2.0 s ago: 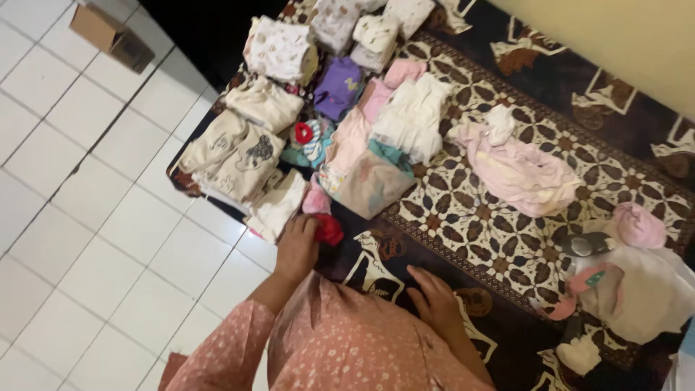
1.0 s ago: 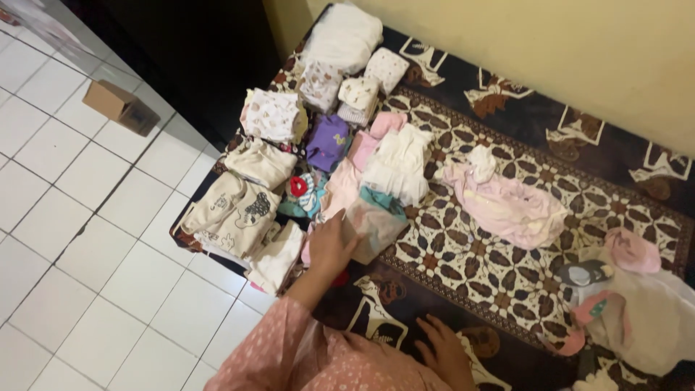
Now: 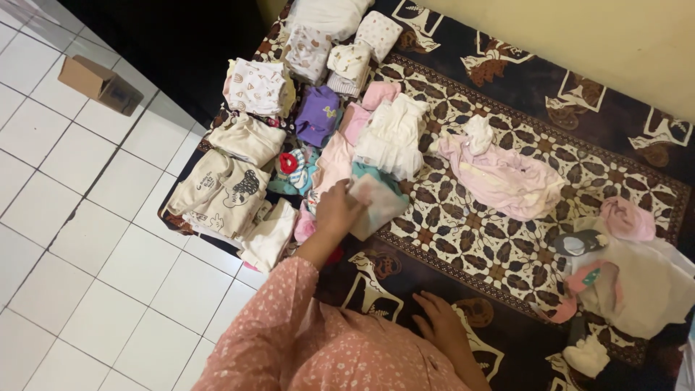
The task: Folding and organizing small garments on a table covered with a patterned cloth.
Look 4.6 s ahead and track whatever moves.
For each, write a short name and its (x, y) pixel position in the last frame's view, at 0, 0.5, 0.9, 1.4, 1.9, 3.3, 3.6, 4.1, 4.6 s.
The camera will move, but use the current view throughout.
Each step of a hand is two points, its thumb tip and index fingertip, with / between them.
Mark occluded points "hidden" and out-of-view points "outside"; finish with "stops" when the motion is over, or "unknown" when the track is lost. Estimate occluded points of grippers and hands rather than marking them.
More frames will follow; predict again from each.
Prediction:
folded beige and teal garment: (377, 202) (393, 210) (436, 287) (392, 242) (344, 185) (330, 182) stops
pink baby romper with cream trim: (504, 178) (504, 178) (504, 178) (504, 178) (504, 178) (450, 270) (441, 268) (439, 260) (468, 192)
left hand: (369, 204)/(347, 182) (398, 229)/(380, 210) (433, 283)/(429, 262) (368, 217)/(367, 214) (334, 172)/(325, 141) (426, 244)/(411, 226) (418, 239)/(421, 236) (427, 229)/(428, 228) (496, 179)/(501, 173)
right hand: (416, 317)/(416, 294) (416, 316)/(418, 292) (449, 287)/(448, 275) (447, 282)/(442, 264) (437, 291)/(438, 275) (430, 349)/(425, 342) (464, 288)/(468, 273) (459, 245)/(454, 239) (515, 239)/(528, 210)

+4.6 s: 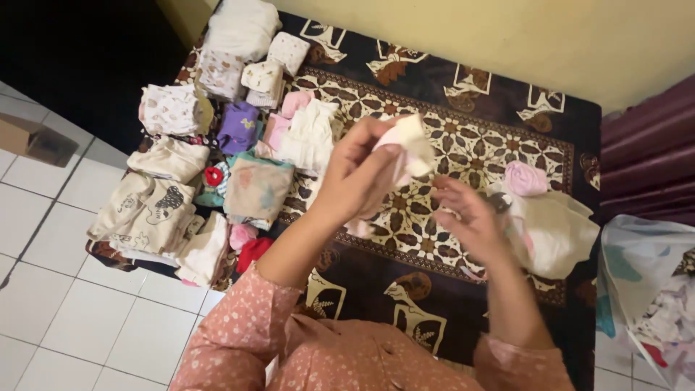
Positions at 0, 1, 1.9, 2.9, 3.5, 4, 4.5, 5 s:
pink baby romper with cream trim: (382, 168) (448, 199) (367, 235) (411, 203) (384, 231) stops
left hand: (394, 148)/(397, 143) (370, 133)/(369, 120) (318, 293)/(308, 304) (300, 154)/(298, 150) (310, 261)/(309, 253) (315, 250)/(308, 247) (306, 257)/(298, 251) (290, 230)/(292, 222)
right hand: (437, 209)/(443, 183) (537, 234)/(540, 222) (417, 247)/(427, 239) (542, 230)/(547, 218) (463, 279)/(462, 279) (470, 268)/(470, 267) (464, 276)/(464, 262) (506, 263)/(512, 258)

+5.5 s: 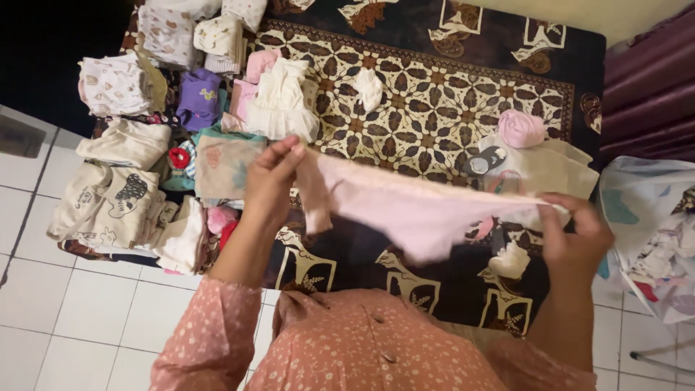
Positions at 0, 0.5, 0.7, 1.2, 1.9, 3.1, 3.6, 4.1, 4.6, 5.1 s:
pink baby romper with cream trim: (410, 209) (380, 206) (372, 220) (376, 221) (380, 227) (371, 215) (343, 229) (359, 227) (385, 233) (387, 235)
left hand: (298, 151)/(297, 142) (296, 218)/(295, 212) (288, 239)/(285, 235) (309, 222)/(317, 206) (324, 219)/(326, 193) (360, 242)/(363, 236) (308, 260)/(303, 232) (314, 254)/(308, 249) (308, 259)/(302, 255) (304, 255)/(300, 258)
right hand: (542, 207)/(544, 204) (473, 261)/(470, 257) (454, 288)/(452, 284) (436, 205)/(443, 194) (467, 242)/(472, 244) (414, 231)/(412, 217) unknown

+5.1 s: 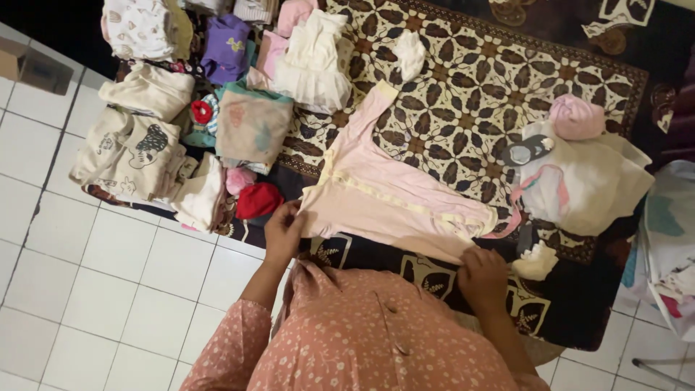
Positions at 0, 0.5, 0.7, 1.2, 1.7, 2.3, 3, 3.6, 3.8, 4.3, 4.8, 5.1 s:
pink baby romper with cream trim: (391, 204) (393, 205) (395, 205) (401, 201) (406, 187) (411, 190) (409, 195) (392, 190) (387, 188) (412, 201) (439, 202) (431, 202)
left hand: (305, 214)/(301, 217) (312, 234)/(298, 209) (313, 253)/(308, 215) (304, 205)/(303, 200) (342, 195)/(344, 164) (334, 202)/(337, 174) (341, 209)/(342, 182) (344, 206)/(347, 179) (344, 209)/(347, 183) (344, 201)/(350, 183) (361, 183)/(352, 173) (361, 187)/(355, 176)
right hand: (465, 265)/(464, 257) (462, 269)/(465, 264) (461, 272)/(462, 265) (489, 250)/(491, 242) (447, 232)/(464, 206) (348, 169)/(335, 143) (419, 192)/(410, 184) (384, 126)/(385, 112) (375, 121)/(378, 105) (419, 219)/(407, 207) (369, 223)/(383, 186) (361, 224)/(375, 183)

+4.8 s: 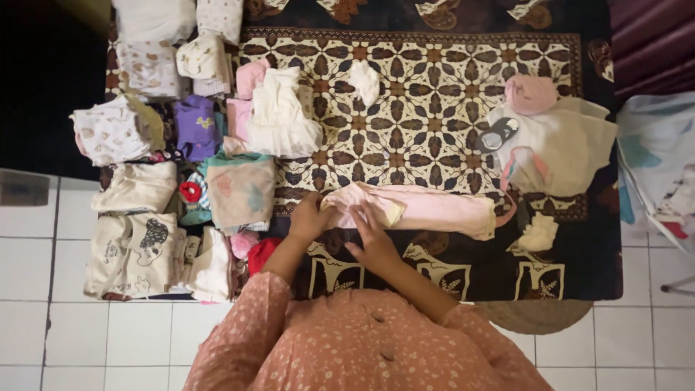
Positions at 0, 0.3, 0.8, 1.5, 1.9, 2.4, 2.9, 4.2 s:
pink baby romper with cream trim: (410, 209) (400, 211) (419, 213) (414, 212) (425, 219) (411, 232) (316, 236) hidden
left hand: (333, 208)/(324, 201) (329, 214)/(323, 204) (381, 228)/(386, 201) (370, 227)/(366, 208) (375, 229)/(376, 215) (403, 236)/(405, 227) (309, 245)/(309, 235) (385, 241)/(366, 209)
right hand: (348, 246)/(352, 207) (338, 249)/(343, 206) (405, 235)/(419, 201) (367, 241)/(382, 209) (438, 225)/(447, 210) (426, 233)/(429, 221) (402, 242)/(396, 228) (480, 359)/(484, 343)

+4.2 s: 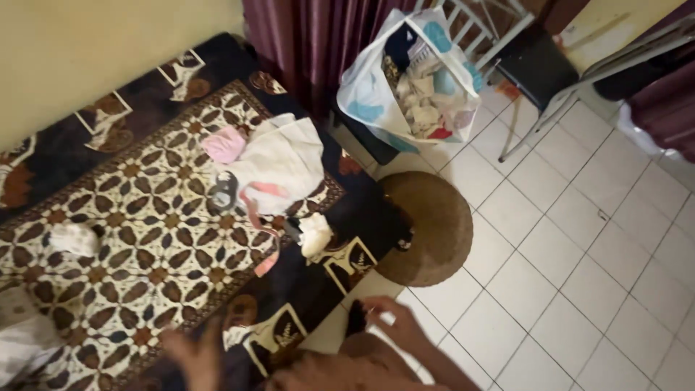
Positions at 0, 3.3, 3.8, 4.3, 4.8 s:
bunch of white and pale pink clothes: (421, 100) (443, 122) (450, 120) (460, 103) (392, 143)
right hand: (368, 317)/(365, 302) (443, 128)/(451, 135) (455, 127)/(457, 126) (451, 135)/(449, 120) (401, 143)/(390, 145)

